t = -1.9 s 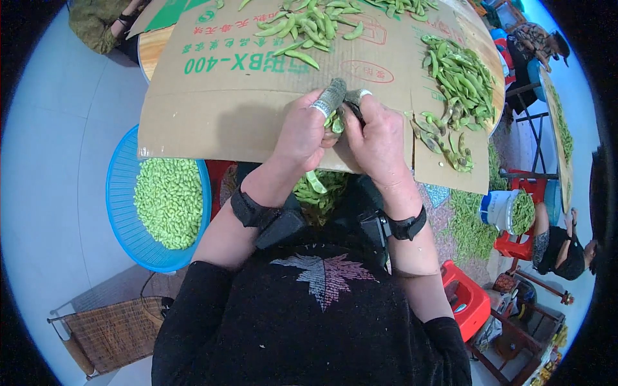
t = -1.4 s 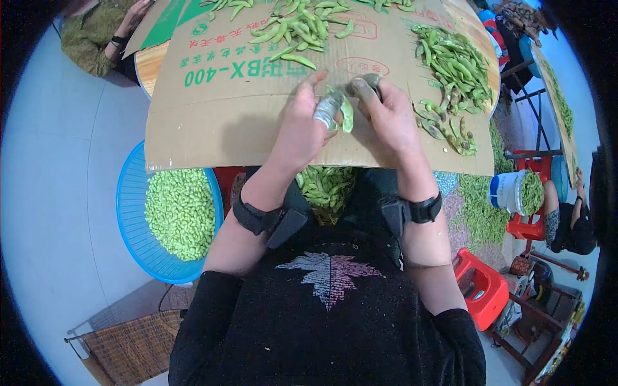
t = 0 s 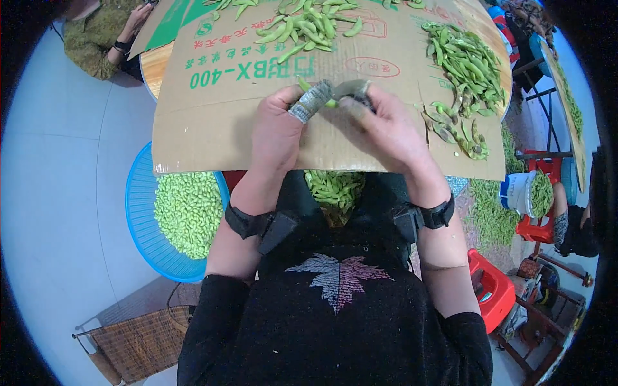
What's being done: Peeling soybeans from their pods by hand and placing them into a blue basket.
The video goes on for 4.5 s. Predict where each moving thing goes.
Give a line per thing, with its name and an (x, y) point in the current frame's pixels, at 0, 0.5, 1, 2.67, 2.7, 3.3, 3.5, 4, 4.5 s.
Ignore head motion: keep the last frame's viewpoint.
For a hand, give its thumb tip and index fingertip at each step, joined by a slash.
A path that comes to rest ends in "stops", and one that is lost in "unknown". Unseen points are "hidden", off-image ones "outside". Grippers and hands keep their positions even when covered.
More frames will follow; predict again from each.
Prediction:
small black peeling knife: (359, 98) (348, 128) (344, 128) hidden hidden (341, 123) (344, 128) (360, 111) (360, 94)
green soybean pod: (318, 95) (326, 96) (332, 110) hidden hidden hidden hidden hidden hidden
green soybean pod: (291, 53) (291, 53) (291, 53) hidden hidden (316, 96) (326, 101) (330, 96) (334, 111)
handful of shelled soybeans: hidden hidden hidden (261, 108) (263, 109) (289, 101) (302, 105) (314, 102) (324, 118)
left hand: (322, 101)/(328, 91) (319, 91)/(321, 86) (327, 108)/(322, 104) (250, 89)/(262, 86) (253, 88)/(264, 84) (311, 93)/(316, 84) (321, 99)/(322, 96) (336, 107)/(335, 98) (340, 118)/(331, 81)
right hand: (342, 100)/(337, 103) (347, 116)/(338, 129) (348, 125)/(346, 134) (295, 61)/(309, 63) (301, 62)/(315, 64) (339, 111)/(339, 128) (341, 114)/(340, 128) (352, 104)/(352, 117) (341, 91)/(355, 93)

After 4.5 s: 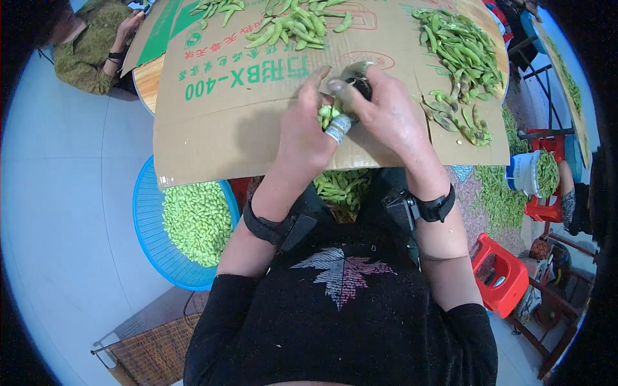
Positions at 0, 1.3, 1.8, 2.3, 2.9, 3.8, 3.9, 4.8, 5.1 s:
small black peeling knife: (360, 89) (353, 127) (351, 134) (332, 104) (359, 57) (368, 95) (366, 99) (354, 125) (346, 127)
green soybean pod: hidden (322, 100) (324, 108) (303, 88) (332, 97) (351, 125) (348, 158) hidden hidden
green soybean pod: hidden hidden hidden hidden (325, 53) (333, 52) (333, 52) (319, 99) (319, 101)
handful of shelled soybeans: (325, 116) hidden hidden (284, 100) (313, 113) hidden hidden (289, 108) (293, 107)
left hand: (342, 115)/(330, 78) (317, 100)/(318, 90) (319, 102)/(322, 100) (303, 100)/(299, 82) (327, 122)/(328, 110) (319, 119)/(326, 103) (299, 113)/(302, 90) (315, 101)/(314, 87) (307, 97)/(313, 87)
right hand: (341, 87)/(355, 88) (344, 109)/(343, 129) (342, 114)/(333, 119) (323, 87)/(327, 106) (339, 69)/(347, 63) (344, 110)/(347, 110) (342, 106)/(345, 93) (348, 107)/(352, 133) (342, 106)/(338, 122)

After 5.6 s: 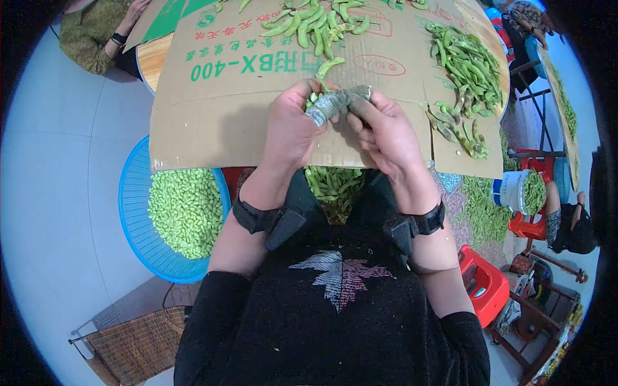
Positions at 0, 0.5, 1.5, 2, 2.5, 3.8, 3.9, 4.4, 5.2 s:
small black peeling knife: (357, 116) (363, 64) (363, 125) (362, 124) (376, 107) (382, 87) (384, 85) (424, 61) (361, 87)
curved green soybean pod: (327, 67) (330, 67) (329, 93) (344, 100) (349, 89) (353, 104) (358, 106) (394, 85) hidden
long green soybean pod: hidden hidden (329, 47) (329, 47) (329, 47) (329, 47) (329, 47) (329, 47) (325, 60)
handful of shelled soybeans: (312, 99) (307, 99) (297, 98) hidden hidden hidden hidden hidden hidden
left hand: (333, 98)/(332, 91) (279, 87)/(284, 73) (321, 93)/(317, 87) (341, 90)/(340, 91) (347, 93)/(353, 70) (348, 94)/(354, 88) (349, 92)/(357, 90) (332, 104)/(342, 98) (223, 148)/(216, 124)
right hand: (353, 98)/(348, 107) (345, 73)/(354, 69) (358, 107)/(358, 131) (360, 106)/(354, 117) (370, 88)/(365, 101) (367, 88)/(369, 82) (370, 85)/(368, 83) (394, 72)/(389, 72) (341, 70)/(339, 80)

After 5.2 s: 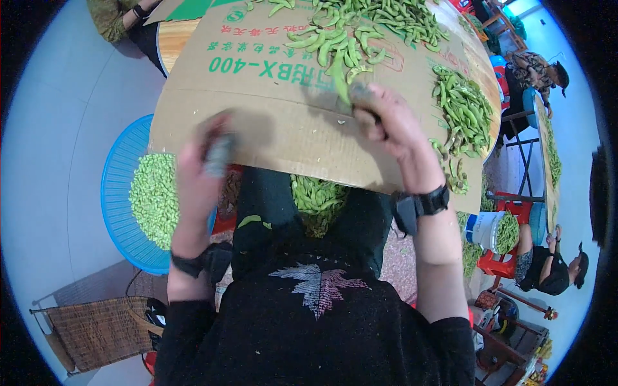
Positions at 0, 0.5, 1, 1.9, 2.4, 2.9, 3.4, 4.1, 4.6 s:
small black peeling knife: (367, 112) (369, 151) (377, 141) (404, 146) (420, 112) (377, 78) (440, 142) (377, 133) (361, 147)
long green soybean pod: (340, 81) (342, 111) (346, 116) (403, 114) hidden hidden hidden hidden hidden
yellowish soybean pod: (357, 71) (357, 71) (357, 71) (357, 71) (357, 71) (347, 109) (346, 116) (351, 118) (346, 116)
left hand: (227, 143)/(224, 119) (341, 121)/(344, 110) (355, 128)/(356, 116) (350, 91)/(380, 98) (347, 80)/(348, 56) (325, 117)/(341, 100) (326, 113)/(337, 104) (334, 121)/(343, 105) (337, 115)/(341, 107)
right hand: (352, 94)/(348, 102) (368, 135)/(361, 149) (365, 133)/(357, 138) (413, 132)/(405, 136) (406, 106)/(400, 103) (369, 77)/(377, 73) (432, 146)/(438, 139) (356, 127)/(352, 127) (362, 135)/(346, 140)

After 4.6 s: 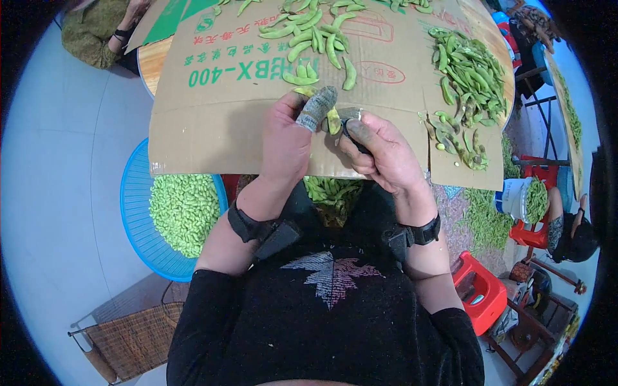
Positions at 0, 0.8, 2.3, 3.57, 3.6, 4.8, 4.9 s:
small black peeling knife: (353, 137) (375, 125) (392, 115) (383, 133) (381, 137) (376, 128) (362, 139)
yellowish soybean pod: (327, 108) (355, 109) (364, 119) (335, 147) (333, 150) hidden hidden
green soybean pod: (299, 80) (299, 80) (299, 80) (299, 80) (299, 80) (331, 105) (331, 103)
left hand: (324, 106)/(326, 96) (350, 116)/(347, 111) (342, 131)/(356, 114) (351, 150)/(347, 137) (348, 154)/(346, 138) (333, 123)/(342, 109) (330, 117)/(340, 106)
right hand: (353, 123)/(336, 132) (365, 127)/(370, 132) (381, 110)/(379, 109) (362, 130)/(365, 122) (361, 132)/(364, 123) (369, 115)/(355, 121) (363, 121)/(346, 126)

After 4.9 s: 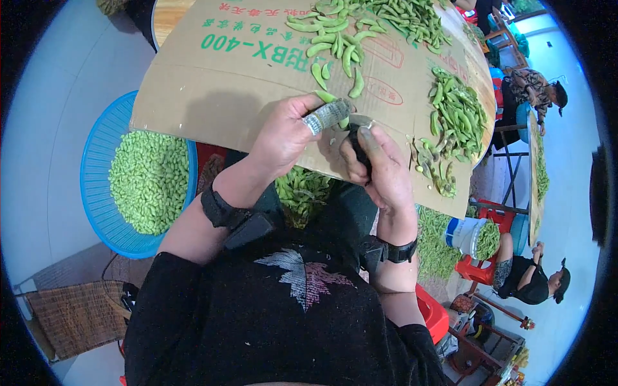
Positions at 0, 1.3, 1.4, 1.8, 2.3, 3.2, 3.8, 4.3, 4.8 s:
small black peeling knife: (358, 145) (374, 130) (365, 125) (361, 117) (348, 150) (354, 137) (347, 143) (360, 141) (359, 122)
green soybean pod: (336, 106) (346, 142) (340, 143) (350, 159) (334, 232) hidden hidden hidden hidden
green soybean pod: (318, 75) (318, 75) (318, 75) (318, 75) (318, 75) (343, 117) (341, 122) (338, 116) (339, 145)
left hand: (336, 118)/(347, 110) (347, 146)/(354, 102) (350, 151)/(358, 96) (334, 146)/(362, 123) (296, 95)/(300, 86) (326, 116)/(332, 99) (331, 125)/(340, 107) (333, 130)/(334, 113) (331, 152)/(348, 131)
right hand: (364, 129)/(346, 129) (362, 123)/(358, 111) (353, 127)/(351, 107) (349, 122)/(353, 105) (341, 144)/(332, 136) (355, 119)/(343, 134) (352, 131)/(344, 144) (357, 125)/(352, 139) (344, 128)/(343, 116)

